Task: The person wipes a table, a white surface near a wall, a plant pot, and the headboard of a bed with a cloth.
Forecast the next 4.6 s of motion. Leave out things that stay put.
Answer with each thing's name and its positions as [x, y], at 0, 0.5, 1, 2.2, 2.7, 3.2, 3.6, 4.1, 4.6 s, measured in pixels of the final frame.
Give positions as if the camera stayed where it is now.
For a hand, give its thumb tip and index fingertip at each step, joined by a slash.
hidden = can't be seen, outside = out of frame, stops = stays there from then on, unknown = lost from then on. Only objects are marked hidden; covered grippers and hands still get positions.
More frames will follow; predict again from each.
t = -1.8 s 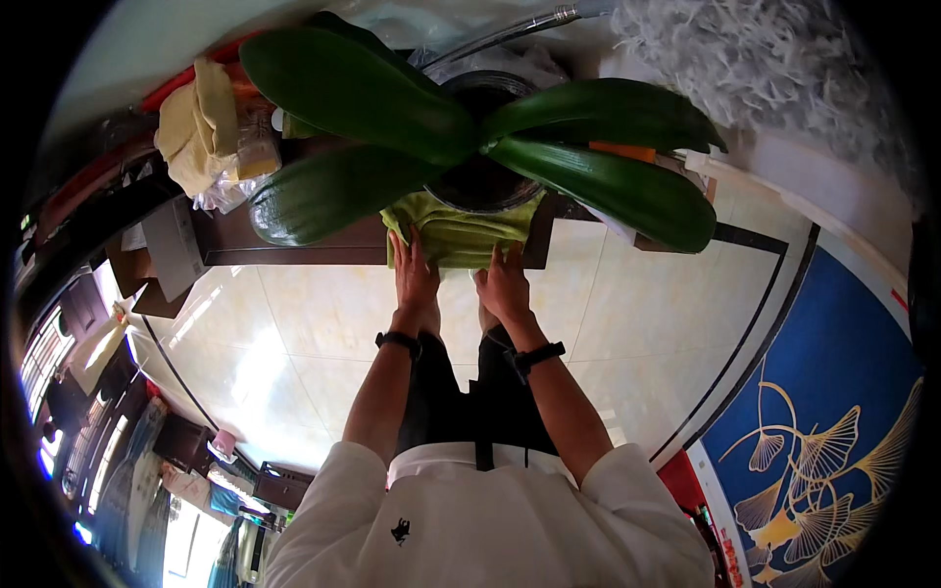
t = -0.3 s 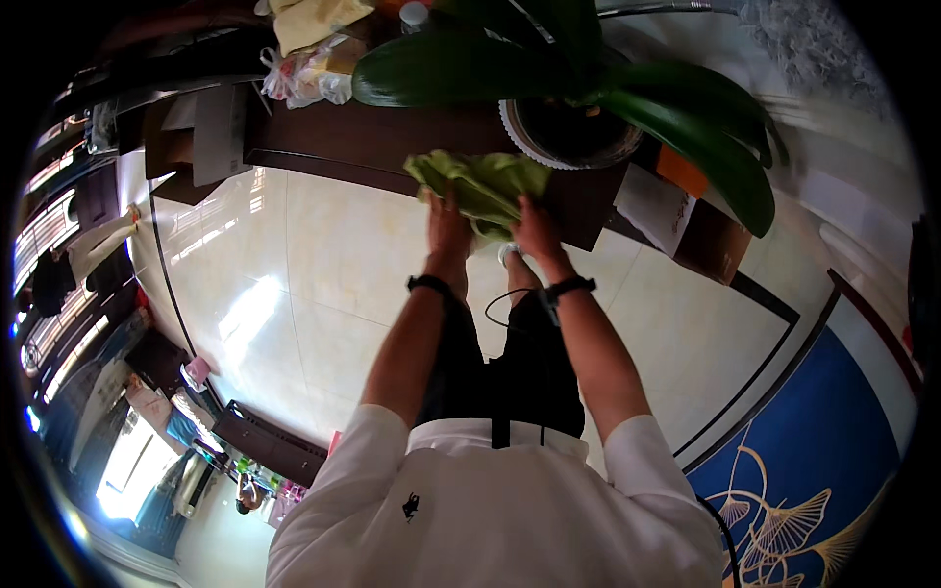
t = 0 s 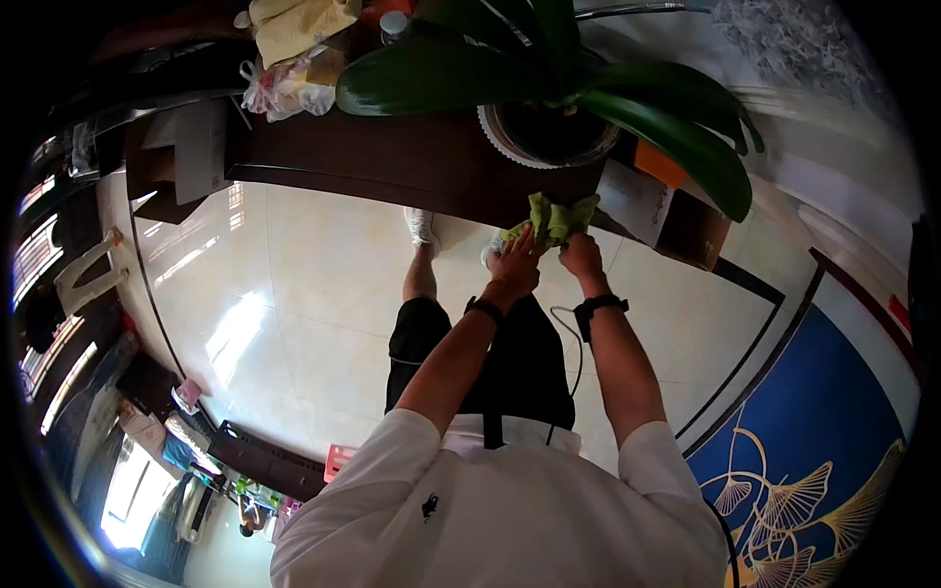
green cleaning cloth: [556, 219] [436, 170] [424, 166] [478, 180] [341, 143] [319, 148] [419, 166] [489, 184] [372, 156]
left hand: [531, 262]/[539, 234] [402, 203]/[392, 167] [394, 201]/[389, 166] [444, 234]/[441, 203] [322, 183]/[307, 151] [300, 181]/[291, 156] [383, 183]/[381, 184] [457, 183]/[451, 188] [336, 167]/[330, 148]
right hand: [563, 242]/[571, 227] [462, 209]/[463, 181] [463, 214]/[467, 177] [493, 205]/[512, 177] [363, 177]/[368, 139] [347, 183]/[340, 157] [445, 203]/[443, 189] [487, 211]/[493, 215] [370, 200]/[385, 183]

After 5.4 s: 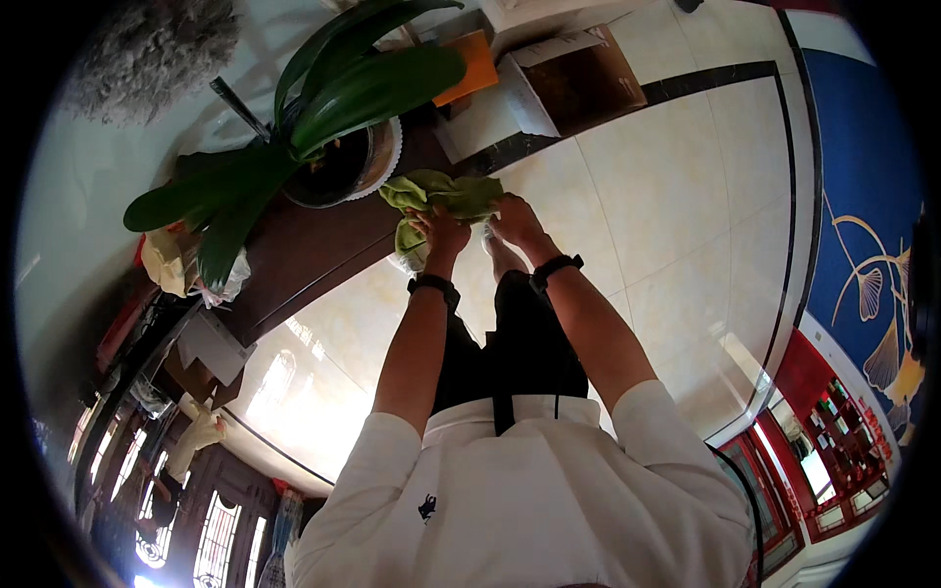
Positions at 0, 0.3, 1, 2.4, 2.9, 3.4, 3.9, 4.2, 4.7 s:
green cleaning cloth: [438, 198] [445, 205] [417, 213] [390, 230] [394, 225] [376, 244] [400, 218] [352, 256] [432, 199]
left hand: [467, 219]/[437, 198] [438, 232]/[421, 216] [422, 236]/[410, 210] [388, 254]/[377, 246] [394, 249]/[384, 237] [367, 264]/[356, 256] [412, 238]/[391, 221] [360, 269]/[334, 264] [463, 219]/[451, 186]
right hand: [491, 215]/[492, 200] [444, 225]/[436, 208] [450, 233]/[435, 206] [425, 227]/[431, 215] [428, 224]/[432, 210] [423, 194]/[424, 185] [369, 176]/[356, 167] [392, 202]/[385, 197] [470, 228]/[461, 202]

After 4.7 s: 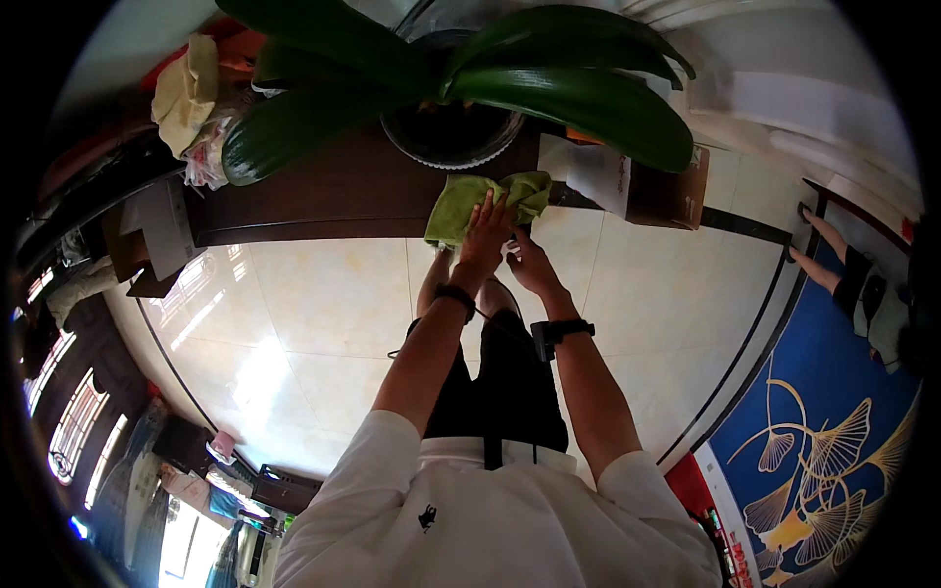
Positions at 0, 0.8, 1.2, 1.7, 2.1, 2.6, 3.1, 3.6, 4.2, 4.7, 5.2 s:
green cleaning cloth: [482, 203] [454, 204] [458, 194] [298, 206] [313, 218] [465, 226] [389, 224] [310, 306] [170, 333] [124, 336] [99, 361]
left hand: [499, 237]/[509, 202] [484, 229]/[501, 198] [459, 233]/[480, 203] [287, 243]/[281, 215] [313, 228]/[298, 225] [464, 232]/[464, 224] [372, 233]/[369, 235] [301, 332]/[290, 318] [169, 352]/[170, 350] [138, 343]/[138, 337] [95, 371]/[90, 365]
right hand: [505, 250]/[509, 222] [501, 229]/[502, 210] [485, 227]/[488, 206] [317, 218]/[308, 187] [331, 223]/[315, 214] [489, 219]/[486, 209] [416, 229]/[401, 219] [342, 315]/[337, 304] [168, 305]/[161, 306] [113, 339]/[112, 337] [100, 343]/[97, 345]

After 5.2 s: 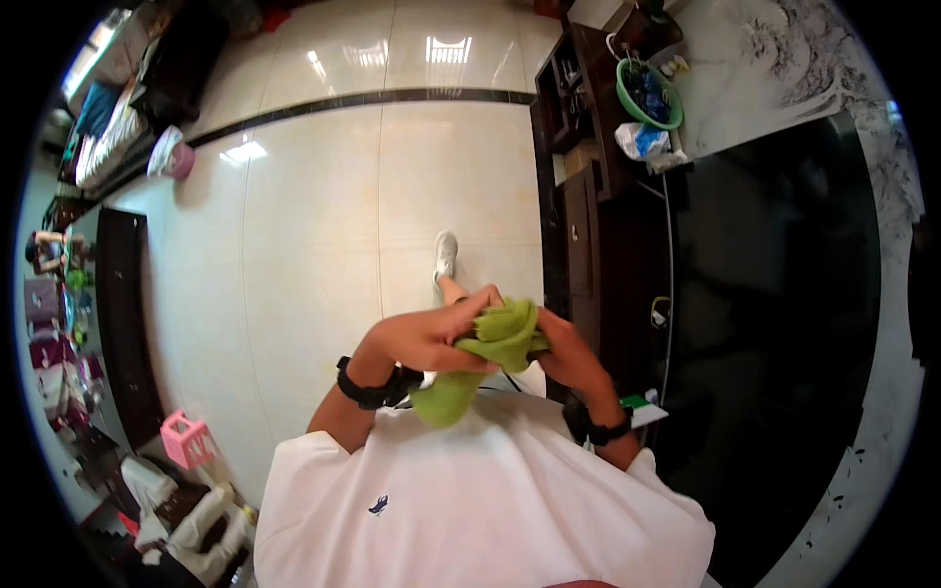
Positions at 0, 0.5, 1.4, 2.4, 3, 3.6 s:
green cleaning cloth: [493, 341] [405, 19] outside outside outside outside
left hand: [487, 350]/[504, 313] [399, 39]/[396, 13] outside outside outside outside
right hand: [525, 336]/[519, 314] outside outside outside outside outside

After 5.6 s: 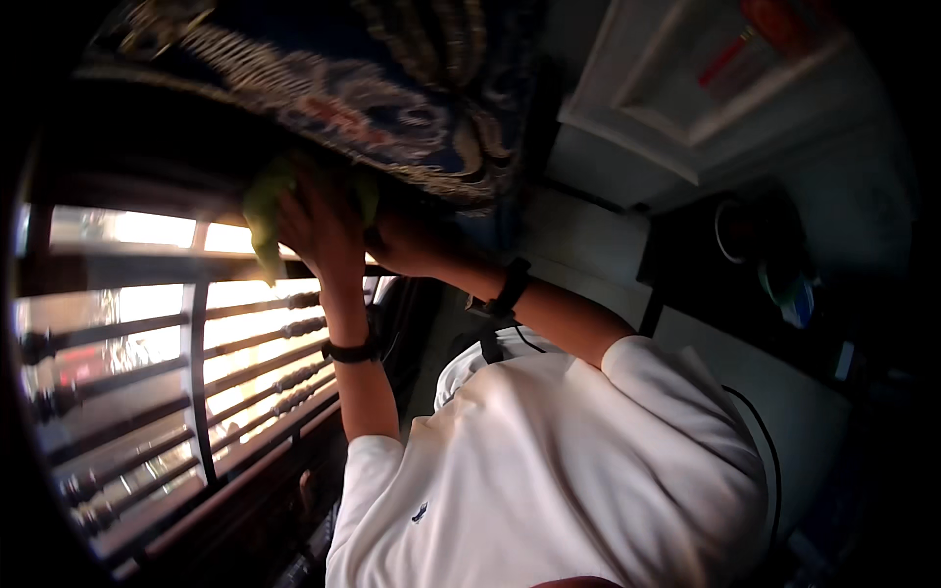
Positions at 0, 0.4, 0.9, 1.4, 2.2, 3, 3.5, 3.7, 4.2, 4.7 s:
green cleaning cloth: [294, 198] [216, 204] [477, 285] [638, 126] [671, 138] [669, 147] [684, 53] outside [653, 10] outside
left hand: [344, 207]/[301, 180] [285, 214]/[250, 169] [471, 271]/[466, 263] [632, 129]/[619, 128] [654, 36]/outside [648, 31]/outside [655, 53]/[678, 73] outside [647, 16]/outside outside
right hand: [362, 245]/[356, 221] [263, 213]/[278, 164] [503, 290]/[498, 273] [631, 139]/[640, 118] [678, 132]/[679, 133] [657, 151]/[666, 151] [684, 52]/[690, 47] [695, 3]/[707, 8] [672, 30]/[680, 31] [662, 14]/[680, 20]

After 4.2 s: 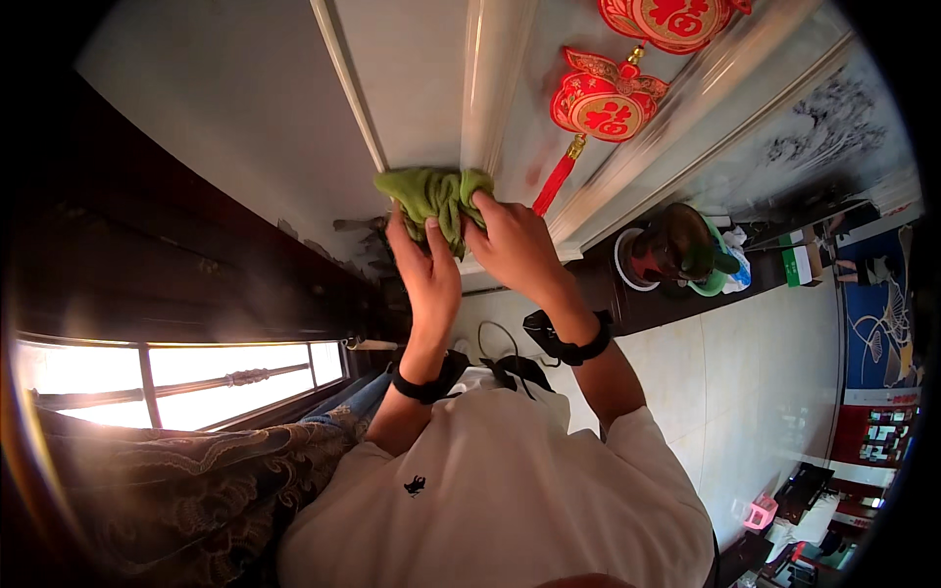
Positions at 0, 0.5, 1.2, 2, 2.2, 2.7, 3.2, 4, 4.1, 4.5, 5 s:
green cleaning cloth: [435, 198] [401, 159] [422, 195] [506, 232] [584, 225] [673, 147] [611, 204] [603, 212] [612, 213] [655, 160] [674, 179]
left hand: [432, 215]/[400, 187] [409, 168]/[379, 142] [421, 213]/[392, 162] [504, 246]/[488, 241] [561, 229]/[547, 246] [641, 195]/[637, 187] [596, 219]/[584, 226] [595, 249]/[590, 214] [593, 252]/[591, 215] [598, 235]/[605, 215] [619, 232]/[625, 199]
right hand: [465, 215]/[477, 203] [444, 210]/[468, 201] [458, 243]/[476, 228] [533, 244]/[537, 235] [607, 216]/[613, 199] [669, 150]/[689, 123] [625, 199]/[639, 186] [626, 211]/[650, 203] [628, 207]/[653, 199] [627, 185]/[661, 159] [650, 183]/[686, 167]

